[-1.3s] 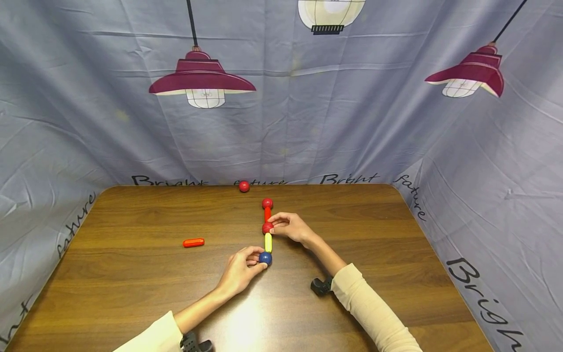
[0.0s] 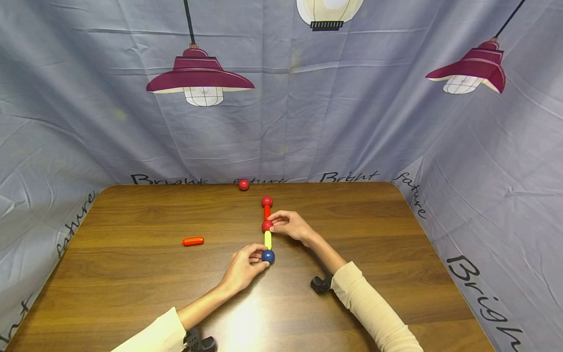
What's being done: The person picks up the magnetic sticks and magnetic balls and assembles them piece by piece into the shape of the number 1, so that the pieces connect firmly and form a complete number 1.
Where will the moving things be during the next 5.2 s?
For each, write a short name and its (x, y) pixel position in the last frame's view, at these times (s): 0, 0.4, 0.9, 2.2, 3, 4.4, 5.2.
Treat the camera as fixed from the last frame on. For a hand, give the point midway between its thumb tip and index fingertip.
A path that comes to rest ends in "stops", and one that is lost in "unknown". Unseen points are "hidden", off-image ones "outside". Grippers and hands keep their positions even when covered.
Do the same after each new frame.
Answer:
red magnetic stick: (194, 241) (194, 241) (194, 241) (195, 238) (236, 250) (266, 275) (267, 274)
left hand: (273, 258) (267, 255) (235, 243) (202, 240) (240, 253) (271, 276) (273, 275)

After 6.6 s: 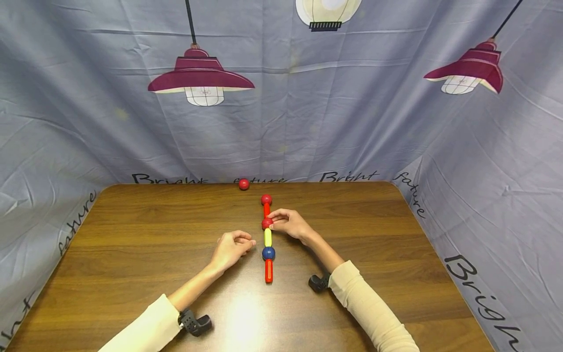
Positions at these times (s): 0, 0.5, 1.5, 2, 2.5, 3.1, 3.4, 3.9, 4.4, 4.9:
red magnetic ball: (245, 184) (245, 184) (244, 184) (245, 183) (244, 185) (248, 198) (247, 207) (249, 226) (249, 245) (255, 264)
left hand: (259, 242) (248, 203) (248, 184) (249, 184) (250, 184) (253, 198) (252, 207) (254, 227) (255, 247) (259, 267)

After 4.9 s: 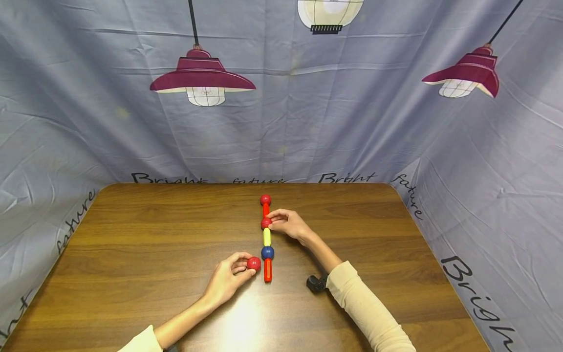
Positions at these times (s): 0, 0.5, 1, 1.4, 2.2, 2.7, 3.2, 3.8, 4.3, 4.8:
red magnetic ball: (254, 264) (257, 278) (260, 284) (262, 288) (264, 289) (264, 289) (264, 289) (264, 289) (263, 289) (259, 291)
left hand: (259, 267) (263, 280) (266, 286) (268, 290) (270, 291) (270, 291) (270, 291) (270, 290) (270, 291) (266, 293)
right hand: (273, 223) (272, 223) (272, 223) (272, 223) (273, 224) (281, 235) (278, 261) (272, 274) (270, 274) (265, 276)

